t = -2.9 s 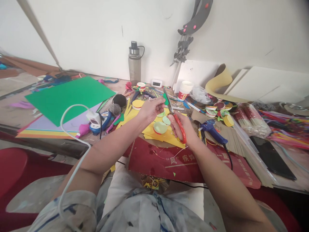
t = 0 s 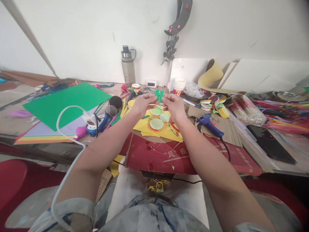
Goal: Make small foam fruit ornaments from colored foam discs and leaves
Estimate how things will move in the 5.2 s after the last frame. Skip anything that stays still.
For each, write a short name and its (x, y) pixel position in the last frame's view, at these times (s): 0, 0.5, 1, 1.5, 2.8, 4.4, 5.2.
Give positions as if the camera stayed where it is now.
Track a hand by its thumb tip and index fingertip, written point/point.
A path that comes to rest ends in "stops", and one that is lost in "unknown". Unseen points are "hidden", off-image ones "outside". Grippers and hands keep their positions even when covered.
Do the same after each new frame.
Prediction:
red and yellow handled scissors: (174, 126) (174, 126) (174, 126) (174, 126) (174, 126) (170, 99) (163, 111)
green foam leaf: (157, 94) (161, 95) (161, 99) (161, 98) (157, 94) (153, 92) (153, 90)
green foam leaf: (162, 95) (161, 95) (162, 99) (162, 97) (158, 94) (152, 92) (152, 91)
left hand: (159, 97)/(156, 98) (163, 98)/(160, 100) (165, 101)/(161, 102) (164, 101)/(159, 101) (160, 95)/(156, 97) (155, 92)/(151, 94) (153, 90)/(151, 92)
right hand: (160, 97)/(163, 99) (160, 97)/(162, 99) (162, 93)/(164, 96) (164, 95)/(166, 97) (159, 98)/(161, 102) (163, 107)/(166, 93) (156, 112)/(158, 111)

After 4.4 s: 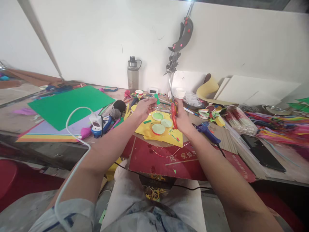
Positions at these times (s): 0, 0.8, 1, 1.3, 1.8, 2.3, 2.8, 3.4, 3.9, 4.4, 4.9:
red and yellow handled scissors: (173, 106) (166, 116) (166, 116) (166, 116) (166, 116) (166, 117) (167, 115) (182, 107) (178, 108) (182, 110) (179, 111)
green foam leaf: (157, 99) (157, 97) (158, 98) (158, 98) (158, 98) (158, 98) (159, 99) (168, 114) (165, 111) (169, 107) (161, 105)
green foam leaf: (157, 99) (157, 97) (158, 98) (158, 98) (158, 98) (158, 98) (159, 99) (168, 114) (165, 111) (169, 107) (161, 105)
left hand: (159, 99)/(155, 100) (158, 97)/(156, 99) (159, 98)/(156, 99) (158, 98)/(156, 99) (159, 97)/(157, 100) (159, 99)/(157, 100) (160, 99)/(157, 100) (168, 117)/(167, 118) (166, 115)/(166, 114) (172, 108)/(167, 110) (163, 107)/(160, 107)
right hand: (166, 113)/(169, 100) (160, 117)/(161, 117) (159, 117)/(163, 118) (159, 117)/(165, 119) (159, 117)/(163, 121) (159, 118)/(163, 122) (160, 113)/(168, 120) (170, 108)/(176, 101) (166, 112)/(175, 105) (170, 109)/(178, 105) (170, 113)/(172, 111)

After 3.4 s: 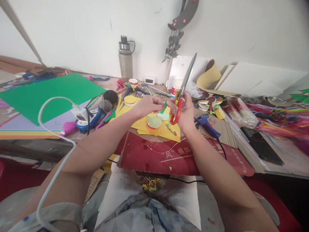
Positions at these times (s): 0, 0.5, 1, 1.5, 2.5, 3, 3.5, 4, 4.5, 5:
red and yellow handled scissors: (180, 97) (175, 99) (180, 101) (176, 103) (171, 110) (171, 110) (170, 103) (175, 101) (175, 102) (172, 104)
green foam leaf: (164, 106) (161, 103) (166, 98) (157, 96) (151, 99) (151, 99) (160, 96) (166, 97) (166, 98) (155, 87)
green foam leaf: (164, 106) (161, 103) (166, 98) (157, 96) (151, 99) (151, 99) (160, 96) (166, 97) (166, 98) (155, 87)
left hand: (164, 109)/(162, 110) (163, 107)/(162, 106) (169, 99)/(163, 101) (158, 98)/(155, 98) (155, 101)/(151, 99) (154, 102)/(151, 99) (163, 96)/(158, 96) (172, 99)/(164, 102) (169, 99)/(162, 102) (156, 88)/(153, 90)
right hand: (167, 99)/(173, 91) (162, 103)/(172, 96) (166, 100)/(176, 95) (166, 105)/(169, 102) (161, 114)/(167, 117) (162, 115)/(169, 118) (158, 107)/(167, 98) (164, 101)/(170, 96) (164, 101)/(171, 97) unknown

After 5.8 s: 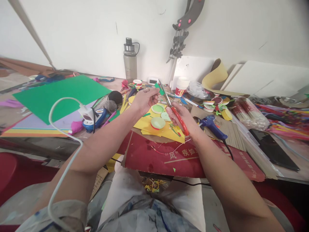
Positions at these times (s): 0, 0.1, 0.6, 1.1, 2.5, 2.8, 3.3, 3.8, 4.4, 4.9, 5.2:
red and yellow handled scissors: (172, 108) (172, 108) (172, 109) (172, 108) (180, 101) (185, 99) (194, 98) (195, 98) (181, 101) (175, 104) (175, 104)
green foam leaf: (159, 89) (159, 89) (159, 89) (159, 89) (163, 90) (171, 100) (172, 100) (168, 95) (162, 90) stops
green foam leaf: (159, 89) (159, 89) (159, 89) (159, 89) (163, 90) (171, 100) (172, 100) (168, 95) (162, 90) stops
left hand: (160, 89)/(157, 91) (160, 89)/(157, 91) (161, 88)/(157, 91) (161, 88)/(157, 91) (166, 91)/(161, 93) (173, 102)/(169, 100) (178, 107)/(172, 103) (171, 95)/(165, 100) (164, 90)/(161, 92) (160, 88)/(158, 89) (160, 88)/(158, 89)
right hand: (162, 109)/(168, 113) (162, 108)/(168, 113) (162, 109)/(169, 113) (162, 108)/(169, 113) (176, 95)/(174, 105) (175, 98)/(175, 100) (178, 98)/(185, 94) (181, 96)/(186, 93) (170, 101)/(176, 102) (169, 107)/(169, 111) (168, 107)/(171, 113)

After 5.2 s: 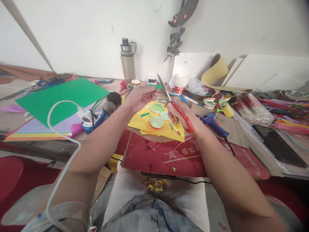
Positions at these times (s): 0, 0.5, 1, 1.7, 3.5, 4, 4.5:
red and yellow handled scissors: (172, 103) (191, 94) (190, 96) (173, 104) (170, 107) (178, 113) (179, 113)
green foam leaf: (158, 87) (167, 97) (168, 100) (152, 86) (153, 88) (160, 97) (160, 100)
green foam leaf: (158, 87) (167, 97) (168, 100) (152, 86) (153, 88) (160, 97) (160, 100)
left hand: (157, 87)/(155, 88) (170, 97)/(164, 100) (173, 100)/(166, 103) (156, 85)/(150, 89) (158, 88)/(153, 91) (163, 99)/(159, 101) (165, 101)/(159, 104)
right hand: (165, 107)/(169, 112) (175, 95)/(182, 94) (172, 99)/(181, 93) (163, 103)/(169, 106) (162, 105)/(170, 115) (177, 114)/(180, 107) (177, 109)/(179, 107)

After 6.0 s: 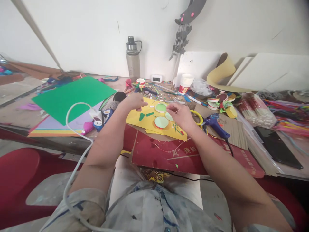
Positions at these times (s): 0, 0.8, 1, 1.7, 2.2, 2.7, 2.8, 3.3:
green foam leaf: hidden hidden hidden hidden (165, 98) (161, 101) (160, 104) hidden
narrow green foam strip: (150, 114) (147, 113) (149, 111) (168, 103) (168, 99) (172, 101) (172, 103) (171, 115)
left hand: (146, 105)/(141, 109) (148, 98)/(146, 103) (149, 98)/(147, 102) (158, 106)/(157, 103) (165, 96)/(164, 101) (163, 102)/(159, 101) (160, 106)/(159, 104) (157, 116)/(153, 117)
right hand: (167, 110)/(165, 111) (152, 112)/(149, 114) (153, 111)/(151, 113) (170, 103)/(168, 104) (168, 97)/(166, 99) (172, 100)/(169, 101) (174, 103)/(170, 103) (175, 114)/(168, 112)

